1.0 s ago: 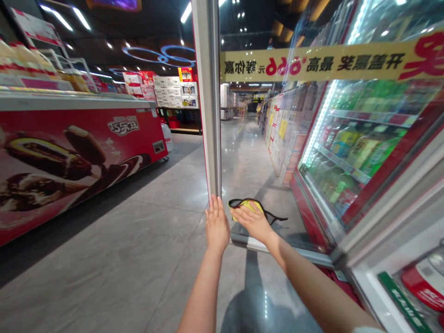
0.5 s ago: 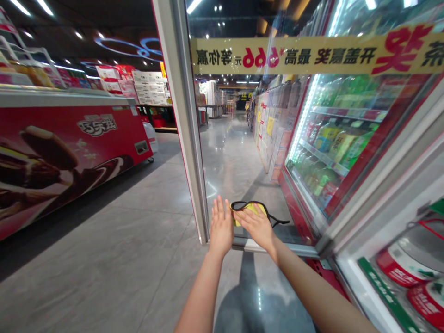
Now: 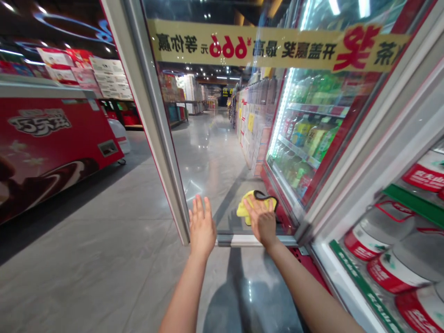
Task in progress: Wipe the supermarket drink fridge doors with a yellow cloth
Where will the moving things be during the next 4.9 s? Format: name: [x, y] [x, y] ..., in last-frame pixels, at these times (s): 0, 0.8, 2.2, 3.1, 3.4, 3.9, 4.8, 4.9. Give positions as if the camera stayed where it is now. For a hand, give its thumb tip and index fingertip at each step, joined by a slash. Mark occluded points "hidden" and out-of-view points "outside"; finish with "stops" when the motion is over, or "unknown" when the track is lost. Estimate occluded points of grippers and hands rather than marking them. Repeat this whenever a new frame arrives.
yellow cloth with black trim: [255, 205] [278, 210] [278, 214] [267, 211] [289, 219] [316, 211] [295, 218] [298, 210]
left hand: [208, 220]/[206, 199] [234, 220]/[230, 199] [232, 217]/[226, 196] [231, 227]/[239, 209] [232, 226]/[240, 208] stops
right hand: [253, 216]/[243, 203] [274, 218]/[278, 200] [276, 222]/[271, 207] [262, 217]/[271, 202] [286, 221]/[294, 207] [312, 213]/[333, 202] [291, 208]/[306, 210] [287, 205]/[301, 202]

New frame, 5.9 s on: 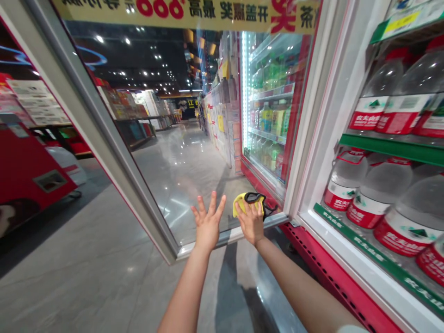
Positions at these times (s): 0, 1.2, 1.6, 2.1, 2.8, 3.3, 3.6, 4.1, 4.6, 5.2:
yellow cloth with black trim: [249, 205] [226, 203] [221, 205] [214, 218] [201, 224] [188, 226] [182, 233] [193, 243] [189, 244] [205, 244]
left hand: [211, 222]/[224, 198] [186, 217]/[197, 192] [187, 218]/[199, 194] [165, 217]/[181, 194] [162, 220]/[180, 198] [145, 237]/[154, 212] [139, 242]/[157, 215] [142, 244]/[157, 214] [142, 264]/[158, 233] [171, 272]/[186, 246]
right hand: [241, 214]/[234, 202] [222, 216]/[212, 205] [217, 218]/[207, 208] [207, 231]/[193, 224] [190, 241]/[182, 238] [185, 242]/[171, 236] [181, 249]/[165, 245] [187, 255]/[176, 254] [182, 264]/[174, 263] [198, 259]/[191, 255]

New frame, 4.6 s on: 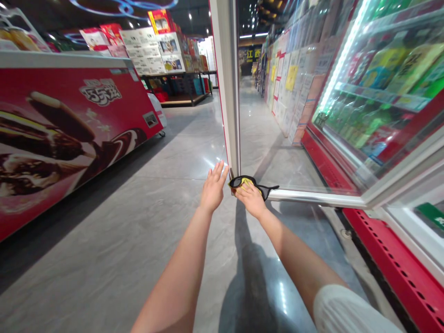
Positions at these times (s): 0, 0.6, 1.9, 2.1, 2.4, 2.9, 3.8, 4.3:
yellow cloth with black trim: [246, 185] [259, 190] [321, 192] [311, 191] [320, 194] [310, 194] [351, 200] [377, 173]
left hand: [217, 185]/[230, 166] [232, 199]/[247, 185] [271, 193]/[285, 186] [271, 192]/[285, 185] [271, 192]/[286, 185] [270, 192]/[286, 185] [268, 190]/[284, 182] [266, 189]/[282, 182]
right hand: [239, 197]/[233, 194] [252, 198]/[246, 194] [308, 202]/[297, 194] [303, 200]/[292, 194] [308, 203]/[297, 196] [304, 201]/[296, 195] [351, 202]/[345, 194] [374, 164]/[407, 148]

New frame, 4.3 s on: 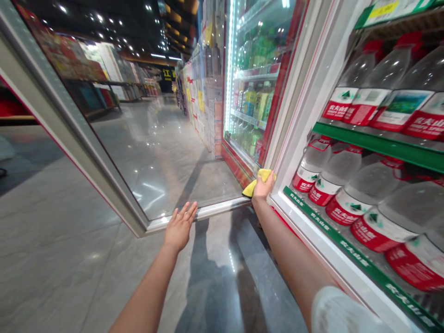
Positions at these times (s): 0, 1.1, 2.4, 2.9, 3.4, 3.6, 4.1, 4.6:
yellow cloth with black trim: [259, 181] [213, 167] [86, 157] [121, 213] [55, 167] outside hidden hidden
red-framed glass fridge door with yellow banner: [186, 88] [186, 88] [186, 88] [186, 88] outside outside hidden hidden
left hand: [182, 223]/[199, 209] [172, 227]/[191, 210] [110, 252]/[118, 220] [82, 296]/[106, 255] [76, 261]/[95, 224] [49, 268]/[67, 240] outside unknown
right hand: [256, 175]/[266, 161] [209, 183]/[203, 165] [93, 181]/[62, 182] [120, 231]/[107, 234] [59, 188]/[30, 189] outside unknown

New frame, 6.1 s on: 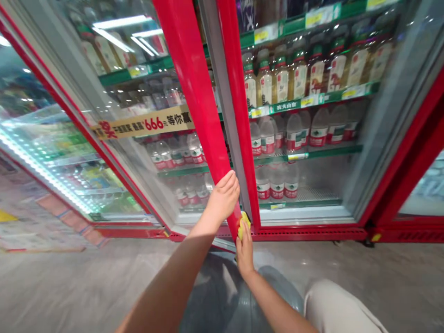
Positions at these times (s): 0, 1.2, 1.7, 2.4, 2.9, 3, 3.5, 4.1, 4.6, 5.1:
yellow cloth with black trim: [243, 226] hidden [228, 220] [235, 221] [233, 232] [231, 233] [241, 241] [246, 219] [242, 234] [237, 215]
red-framed glass fridge door with yellow banner: [149, 139] [157, 137] [173, 131] [203, 153] stops
left hand: [235, 193]/[244, 185] [236, 191]/[232, 177] [231, 199]/[232, 184] [230, 200]/[232, 181] [232, 200]/[231, 180] [232, 200]/[232, 181] [218, 235]/[227, 228] [218, 227]/[227, 221] [216, 227]/[225, 224] [209, 226]/[217, 223]

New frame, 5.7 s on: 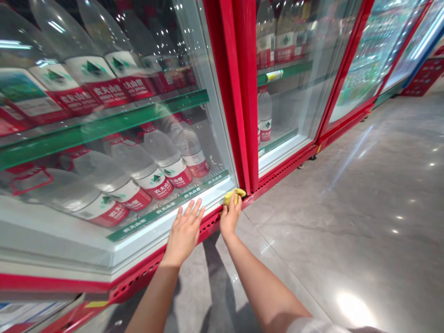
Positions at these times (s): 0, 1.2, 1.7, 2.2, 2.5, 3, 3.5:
yellow cloth with black trim: [234, 197] [235, 188] [228, 180] [212, 216] [230, 200] [223, 192] [211, 199]
left hand: [196, 224]/[206, 209] [186, 242]/[198, 220] [185, 242]/[196, 220] [180, 246]/[192, 223] [169, 257]/[185, 231] [159, 264]/[176, 238] [156, 267]/[169, 241]
right hand: [227, 207]/[232, 192] [226, 202]/[232, 182] [223, 194]/[229, 175] [214, 217]/[221, 198] [222, 209]/[231, 192] [217, 209]/[219, 187] [210, 217]/[199, 202]

